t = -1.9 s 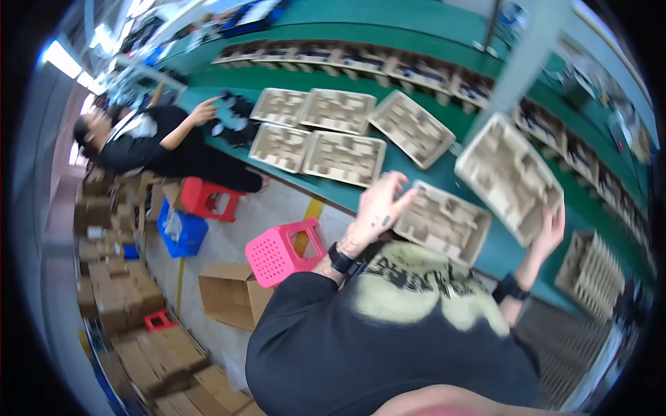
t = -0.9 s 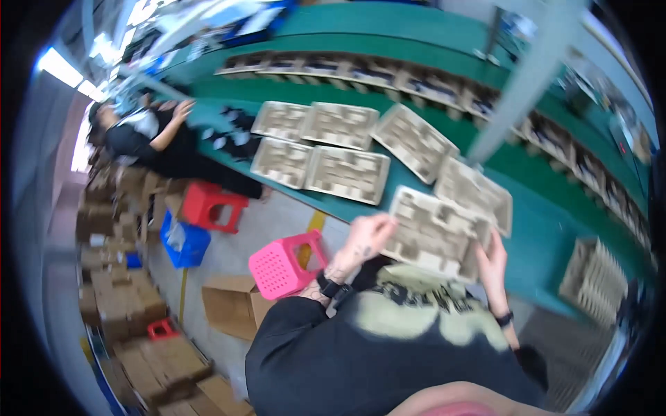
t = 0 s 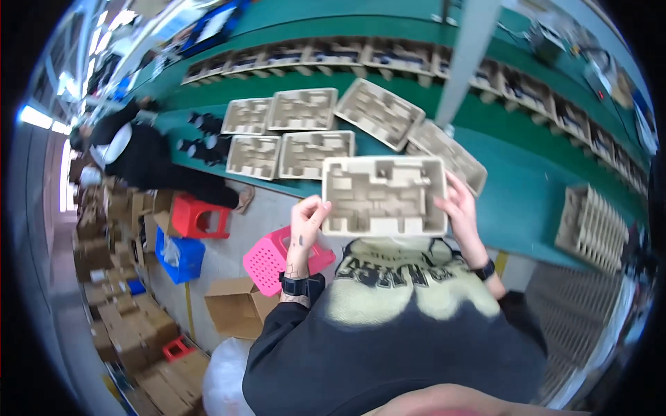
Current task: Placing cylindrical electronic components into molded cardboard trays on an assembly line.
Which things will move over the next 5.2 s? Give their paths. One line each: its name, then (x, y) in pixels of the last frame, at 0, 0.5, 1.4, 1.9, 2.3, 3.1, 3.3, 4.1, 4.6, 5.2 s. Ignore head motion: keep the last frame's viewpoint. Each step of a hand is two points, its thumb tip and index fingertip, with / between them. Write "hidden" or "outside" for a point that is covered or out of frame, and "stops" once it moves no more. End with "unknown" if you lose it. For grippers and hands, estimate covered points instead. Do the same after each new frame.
molded cardboard tray: (383, 196) (471, 171) (424, 188) (235, 155) (164, 105) (155, 145) (160, 123) (194, 113) (192, 110) (206, 109)
molded cardboard tray: hidden hidden (525, 155) (476, 157) (433, 148) stops
black cylindrical component: hidden hidden hidden hidden hidden (191, 125) (210, 126) (194, 113) (193, 111) (203, 112)
black cylindrical component: hidden hidden hidden hidden hidden (206, 118) (206, 118) (206, 118) (204, 119) (261, 119)
left hand: (328, 204)/(328, 215) (379, 171)/(379, 156) (385, 182)/(374, 159) (208, 184)/(197, 177) (150, 134)/(145, 130) (149, 168)/(148, 163) (154, 140)/(153, 135) (185, 117)/(189, 112) (194, 121)/(192, 112) (197, 118)/(202, 110)
right hand: (437, 202)/(439, 174) (522, 193)/(529, 168) (542, 193)/(546, 185) (506, 176)/(510, 169) (426, 134)/(441, 121) (196, 125)/(190, 114) (213, 128)/(207, 120) (194, 95)/(205, 94) (197, 121)/(198, 115) (261, 107)/(262, 117)

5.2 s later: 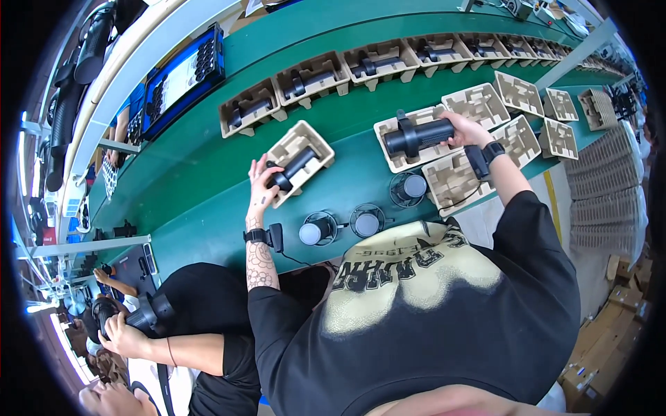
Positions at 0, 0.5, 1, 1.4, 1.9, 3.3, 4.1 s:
black cylindrical component: (291, 168) (304, 173) stops
black cylindrical component: (418, 136) (405, 143) stops
black cylindrical component: (409, 188) (404, 192) (473, 189) (444, 191) (441, 192) (450, 185) (450, 185)
black cylindrical component: (366, 222) (366, 222) (364, 223) (368, 224) (411, 200) (464, 116) (465, 117)
black cylindrical component: (316, 230) (316, 230) (316, 230) (316, 230) (316, 230) (316, 230) (326, 196)
left hand: (273, 188)/(279, 169) (266, 196)/(265, 181) (370, 239)/(372, 216) (378, 229)/(376, 209) (413, 204)/(407, 179) (398, 181)/(393, 172) (306, 224)/(289, 227)
right hand: (440, 116)/(439, 129) (412, 207)/(403, 185) (499, 172)/(489, 184) (475, 176)/(470, 168) (452, 205)/(437, 168) (481, 114)/(472, 100) (455, 108)/(454, 86)

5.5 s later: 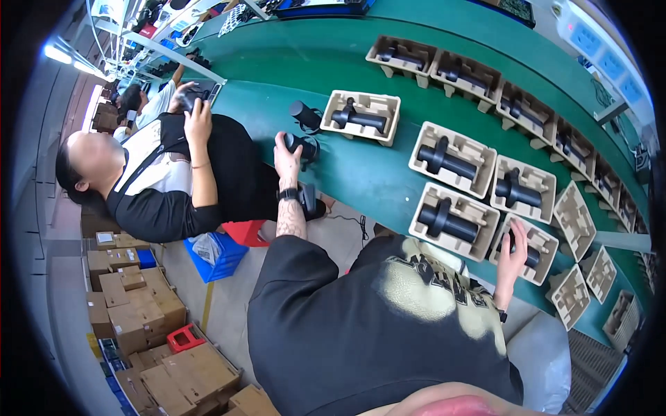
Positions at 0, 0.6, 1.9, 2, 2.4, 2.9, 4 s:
black cylindrical component: (300, 147) (380, 207) (544, 275) (564, 272) (560, 213) (550, 206) (550, 206)
black cylindrical component: (305, 115) (305, 115) (287, 81) (289, 72) (444, 161) (522, 210) (562, 285)
left hand: (300, 144)/(281, 132) (367, 174)/(380, 171) (284, 84)/(273, 71) (291, 86)/(274, 70) (428, 176)/(423, 147) (516, 220)/(524, 239) (466, 210)/(461, 209)
right hand: (509, 236)/(516, 223) (375, 192)/(378, 157) (530, 285)/(546, 287) (551, 281)/(568, 285) (570, 229)/(578, 213) (552, 241)/(560, 212) (574, 294)/(583, 288)

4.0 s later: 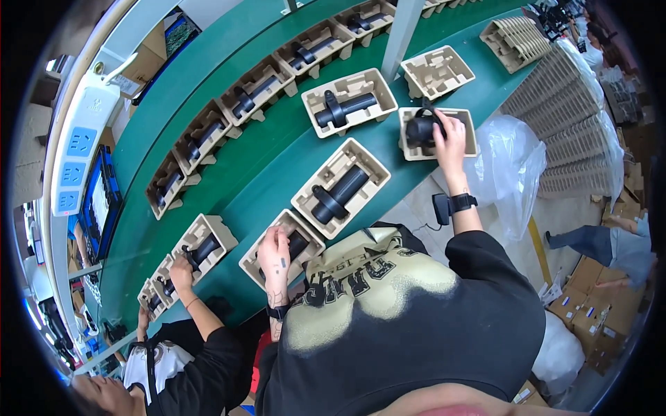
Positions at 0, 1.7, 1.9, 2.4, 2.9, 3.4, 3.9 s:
molded cardboard tray: (438, 133) (438, 133) (438, 133) (421, 153) (275, 216) (289, 210) (289, 210)
molded cardboard tray: (283, 253) (201, 255) (201, 255) hidden hidden hidden hidden
molded cardboard tray: (340, 187) (324, 202) (296, 217) (261, 243) (226, 267) (218, 257) (218, 257)
molded cardboard tray: (349, 102) (349, 102) (349, 102) (349, 102) (349, 102) (349, 102) (334, 145)
black cylindrical component: (292, 248) (201, 257) (201, 257) hidden hidden hidden hidden
black cylindrical component: (338, 194) (322, 210) (295, 223) (261, 249) (228, 272) (220, 261) (220, 261)
black cylindrical component: (344, 109) (344, 109) (344, 109) (344, 109) (344, 109) (344, 109) (339, 134)
black cylindrical component: (427, 129) (433, 139) (441, 141) (422, 152) (273, 224) (285, 218) (285, 218)
left hand: (282, 228)/(284, 227) (294, 224)/(295, 233) (272, 243)/(276, 252) (235, 269)/(239, 277) (252, 252)/(231, 252) (245, 317)/(240, 316) (225, 316)/(215, 322)
right hand: (437, 126)/(437, 111) (431, 140)/(433, 124) (439, 146)/(445, 129) (381, 176)/(385, 157) (261, 259)/(238, 246) (363, 154)/(362, 133) (360, 164)/(344, 149)

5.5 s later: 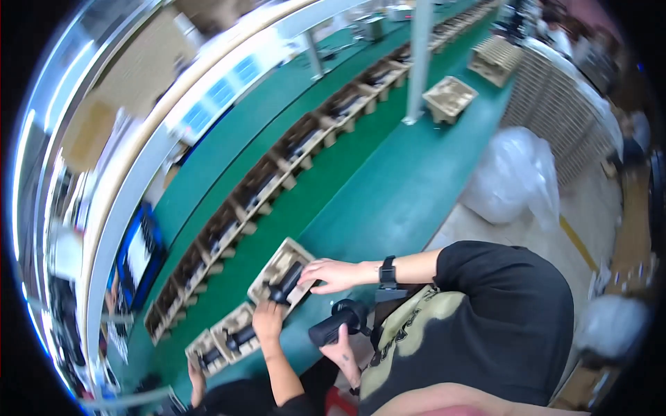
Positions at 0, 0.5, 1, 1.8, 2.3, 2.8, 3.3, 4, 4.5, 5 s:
molded cardboard tray: (450, 99) (450, 99) (450, 99) (450, 99) (457, 98) (461, 135) (286, 269) (225, 340) stops
molded cardboard tray: (283, 276) (322, 232) (322, 232) hidden hidden hidden hidden hidden hidden hidden
black cylindrical component: (285, 284) (279, 308) hidden hidden hidden hidden hidden hidden hidden hidden
black cylindrical component: (338, 323) (428, 196) (465, 81) (465, 85) (458, 95) hidden hidden (221, 362) (221, 362) hidden
left hand: (341, 299)/(328, 293) (381, 247)/(380, 246) (412, 206)/(410, 198) (409, 215)/(407, 207) (414, 213)/(411, 201) (394, 240)/(388, 227) (324, 373)/(314, 374) (333, 380)/(325, 377) (369, 292)/(361, 281) (388, 248)/(372, 244)
right hand: (319, 288)/(305, 278) (433, 223)/(429, 194) (478, 104)/(472, 93) (447, 103)/(446, 98) (439, 119)/(441, 111) (435, 139)/(438, 129) (283, 294)/(281, 278) (282, 322)/(264, 313) (475, 249)/(480, 251) (493, 320)/(491, 319)

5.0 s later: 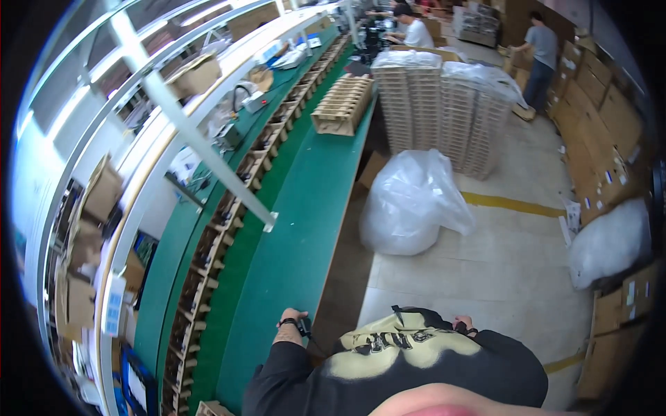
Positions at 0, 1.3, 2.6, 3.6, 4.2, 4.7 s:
stack of nested cardboard trays: (342, 104) (342, 104) (342, 104) (337, 105) (341, 116) (334, 126)
left hand: (308, 314)/(298, 316) (312, 330)/(290, 336) (324, 251)/(294, 245) (330, 232)/(297, 220) (329, 226)/(299, 214) (330, 224)/(300, 214)
right hand: (455, 318)/(453, 318) (437, 273)/(440, 273) (417, 230)/(420, 234) (368, 85)/(375, 82) (353, 86)/(359, 79) (341, 96)/(349, 87)

